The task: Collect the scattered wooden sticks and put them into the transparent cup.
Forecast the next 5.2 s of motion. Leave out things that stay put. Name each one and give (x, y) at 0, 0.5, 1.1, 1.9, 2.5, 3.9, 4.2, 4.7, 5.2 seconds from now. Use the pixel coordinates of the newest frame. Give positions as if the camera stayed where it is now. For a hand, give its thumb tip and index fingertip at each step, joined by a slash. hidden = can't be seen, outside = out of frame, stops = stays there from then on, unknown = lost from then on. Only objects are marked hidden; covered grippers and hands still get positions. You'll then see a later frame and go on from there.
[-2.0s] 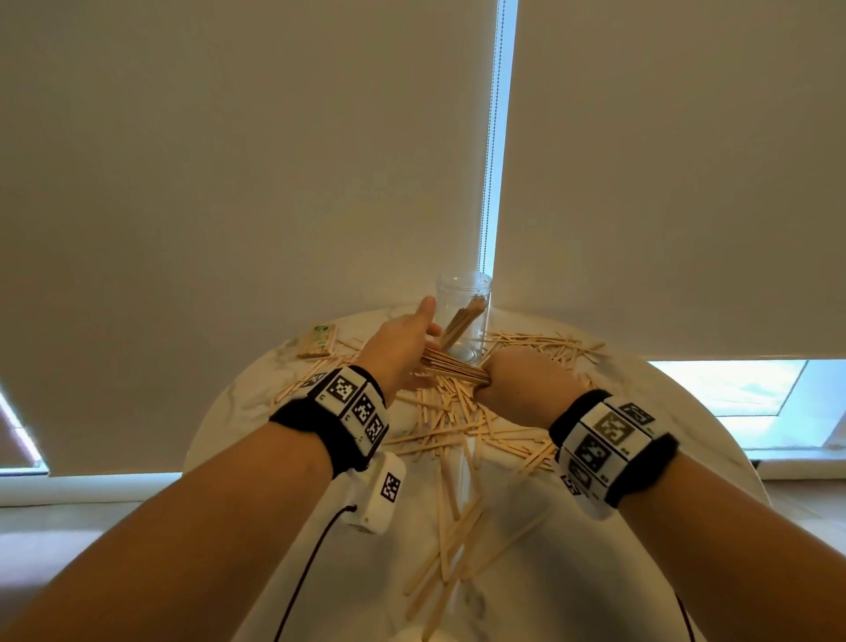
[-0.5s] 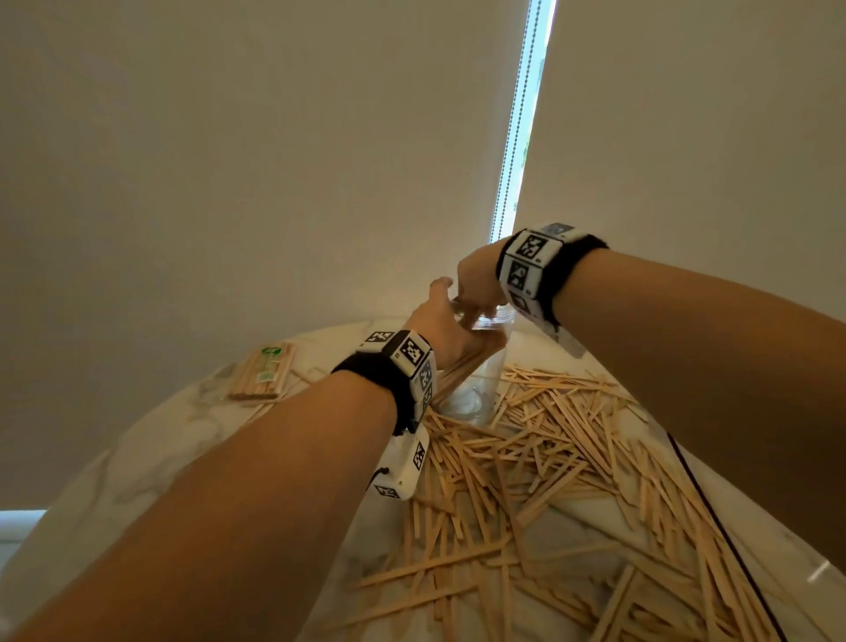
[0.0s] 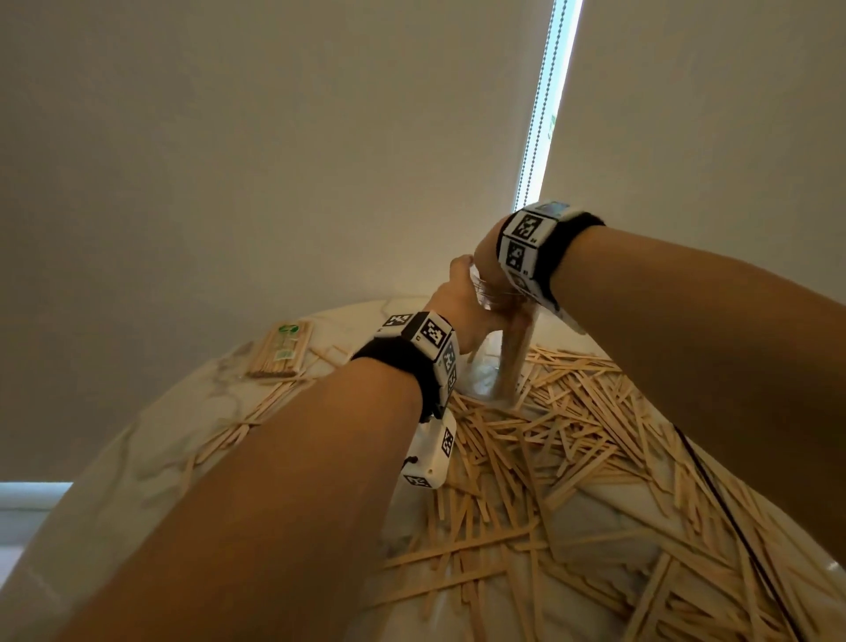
bundle of wooden sticks: (501, 314) (510, 334) hidden hidden hidden hidden hidden hidden hidden
bundle of wooden sticks: outside outside outside outside outside (586, 619) outside outside (507, 610)
left hand: (521, 320)/(468, 260) (514, 320)/(466, 260) (386, 466)/(340, 454) (482, 561)/(435, 542) (457, 567)/(439, 543) (580, 497)/(549, 599) (611, 542)/outside (589, 531)/(522, 639) (521, 474)/(535, 493)

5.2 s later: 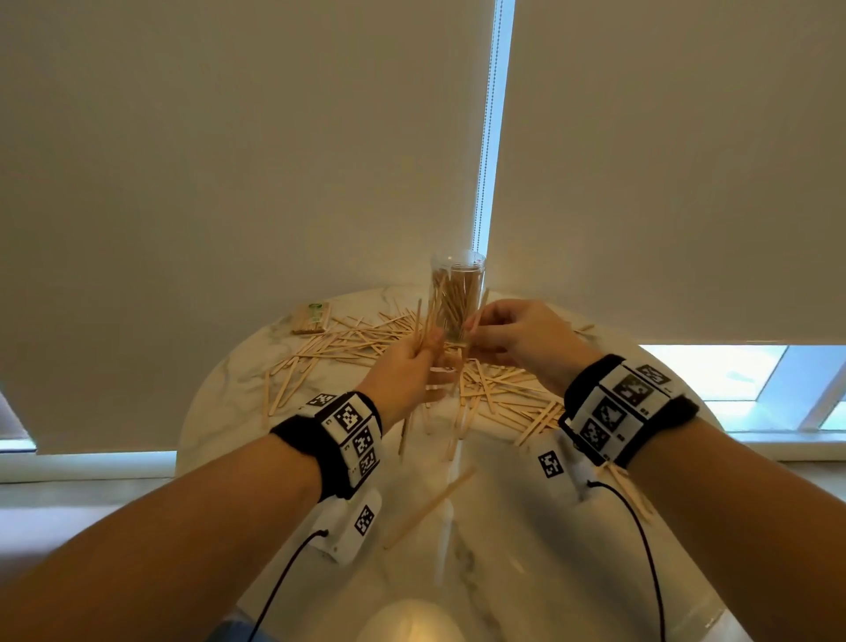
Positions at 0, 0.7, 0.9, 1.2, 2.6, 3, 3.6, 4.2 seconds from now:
bundle of wooden sticks: (426, 355) (467, 426) (474, 431) (467, 438) (425, 339) (403, 341) (380, 317) (450, 351)
left hand: (441, 327)/(453, 346) (484, 463)/(444, 461) (480, 475)/(450, 464) (483, 496)/(452, 477) (468, 331)/(437, 371) (412, 306)/(423, 337) (388, 288)/(392, 309) (466, 368)/(454, 387)
right hand: (470, 336)/(467, 332) (572, 396)/(613, 406) (526, 432)/(583, 438) (506, 429)/(527, 425) (464, 340)/(466, 350) (412, 354)/(396, 339) (416, 394)/(414, 397) (445, 267)/(441, 287)

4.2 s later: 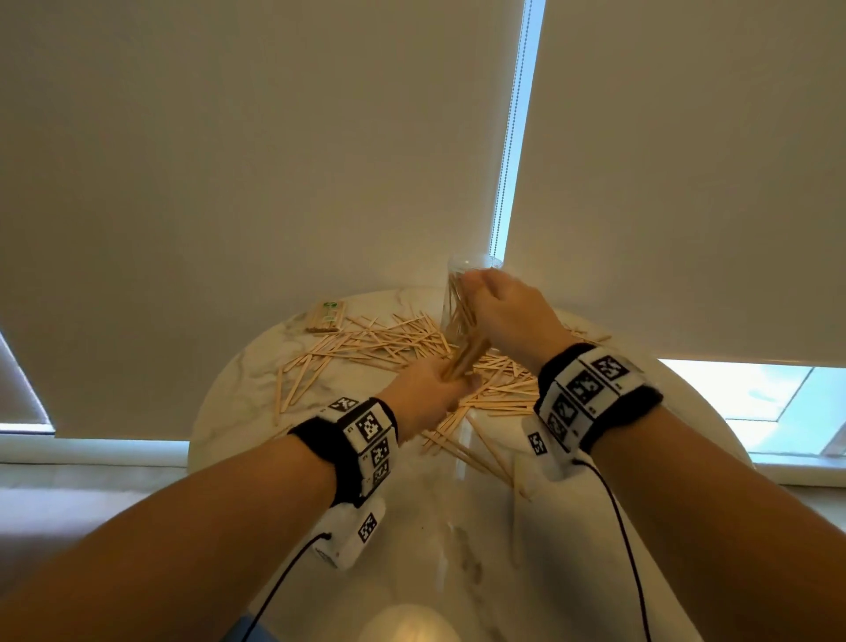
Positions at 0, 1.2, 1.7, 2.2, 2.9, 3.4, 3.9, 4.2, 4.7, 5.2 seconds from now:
bundle of wooden sticks: (465, 357) (454, 358) (460, 355) (452, 341) (481, 259) (475, 288) (479, 289) (480, 294) hidden hidden
left hand: (481, 375)/(468, 394) (427, 303)/(440, 337) (450, 316)/(449, 338) (456, 307)/(454, 329) (500, 287)/(442, 245) (488, 295)/(455, 245) (488, 292)/(454, 246) (489, 293)/(453, 247) (441, 304)/(413, 287) (349, 374)/(326, 365)
right hand: (464, 271)/(459, 292) (491, 333)/(498, 367) (483, 327)/(486, 363) (462, 319)/(482, 364) (484, 234)/(505, 238) (461, 267)/(463, 270) (477, 262)/(473, 264) (476, 259)/(477, 259) (449, 316)/(472, 334) (451, 398)/(468, 399)

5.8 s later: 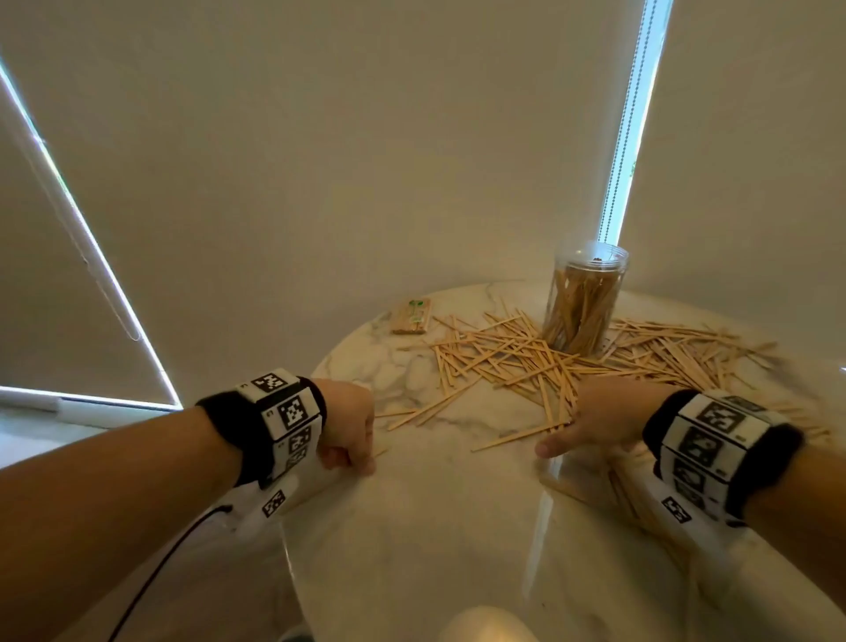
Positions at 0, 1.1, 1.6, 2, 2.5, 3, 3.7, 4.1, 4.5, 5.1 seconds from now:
bundle of wooden sticks: hidden (539, 356) (557, 368) (552, 336) (540, 349) (556, 353) (577, 352) (574, 392) (594, 458) (526, 419)
right hand: (536, 451)/(595, 439) (555, 393)/(562, 393) (601, 389)/(612, 399) (563, 363)/(559, 367) (600, 328)/(595, 287) (597, 318)/(573, 313) (608, 257)/(616, 245) (581, 321)/(565, 346) (694, 477)/(770, 523) (637, 490)/(664, 490)

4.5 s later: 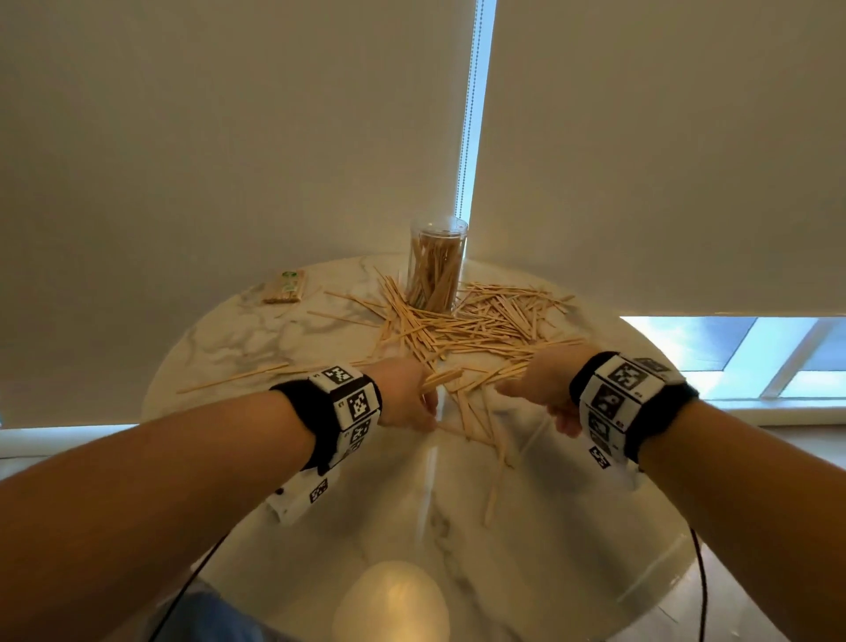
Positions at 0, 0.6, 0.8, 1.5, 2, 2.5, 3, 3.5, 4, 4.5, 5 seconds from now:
bundle of wooden sticks: (434, 381) (382, 358) (408, 354) (431, 358) (405, 331) (396, 329) (409, 316) (391, 321) (397, 330) (420, 290) (441, 266)
small bunch of wooden sticks: (492, 424) (492, 421) (491, 417) (472, 386) (477, 383) (464, 360) hidden hidden hidden hidden hidden
pair of wooden sticks: hidden hidden hidden hidden (519, 495) (519, 495) (519, 495) (519, 493) (474, 407) (436, 273) hidden
left hand: (436, 422)/(433, 410) (371, 371)/(356, 383) (419, 377)/(389, 380) (425, 382)/(412, 373) (412, 350)/(410, 359) (412, 323)/(418, 336) (432, 298)/(436, 323) (400, 289)/(403, 301) (409, 294)/(413, 307) (432, 269)/(443, 278) (464, 270)/(465, 272)
right hand: (496, 380)/(539, 403) (465, 401)/(484, 398) (468, 393)/(482, 395) (480, 392)/(488, 396) (484, 387)/(487, 389) (463, 367)/(465, 372) (415, 346)/(435, 336) (493, 483)/(491, 472) (488, 444)/(488, 440) (436, 267)/(438, 268) (442, 199)/(427, 235)

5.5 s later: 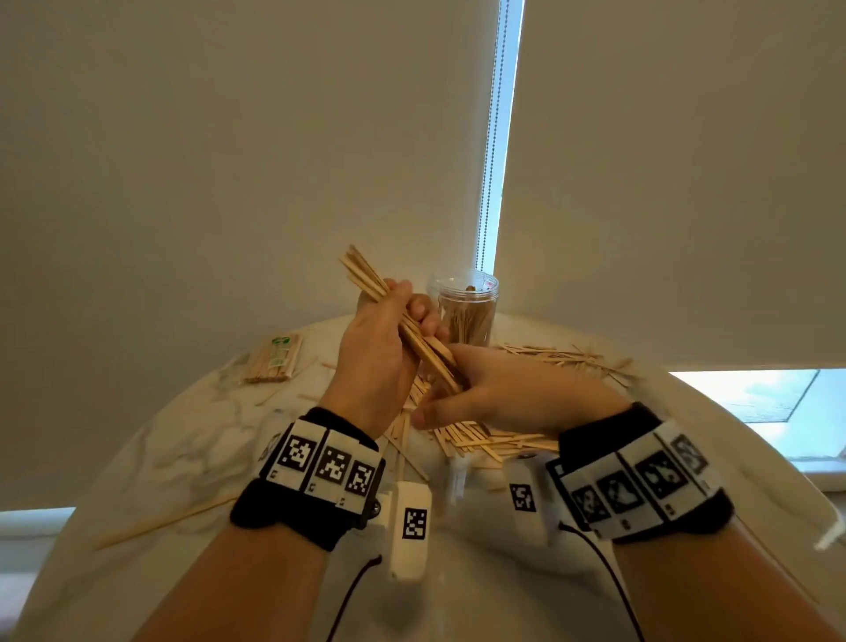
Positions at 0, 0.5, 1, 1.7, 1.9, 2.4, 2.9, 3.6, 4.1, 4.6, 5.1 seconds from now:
bundle of wooden sticks: (403, 320) (385, 327) (384, 333) (427, 368) (432, 365) (436, 380) (434, 375) (468, 281) (469, 313) (469, 315) hidden
left hand: (405, 283)/(407, 293) (393, 304)/(419, 308) (395, 309)/(403, 307) (380, 312)/(406, 310) (384, 299)/(400, 308) (422, 328)/(419, 353) (411, 330)/(425, 365) (513, 312)/(415, 257) (486, 314)/(429, 271) (490, 315)/(430, 272) (389, 393)/(371, 379)
right hand: (411, 411)/(419, 387) (401, 370)/(401, 336) (410, 379)/(418, 366) (440, 378)/(451, 379) (448, 381)/(455, 384) (442, 385)/(448, 378) (407, 390)/(462, 394) (459, 259)/(499, 267) (458, 286)/(466, 286) (450, 284)/(448, 288) (440, 412)/(467, 427)

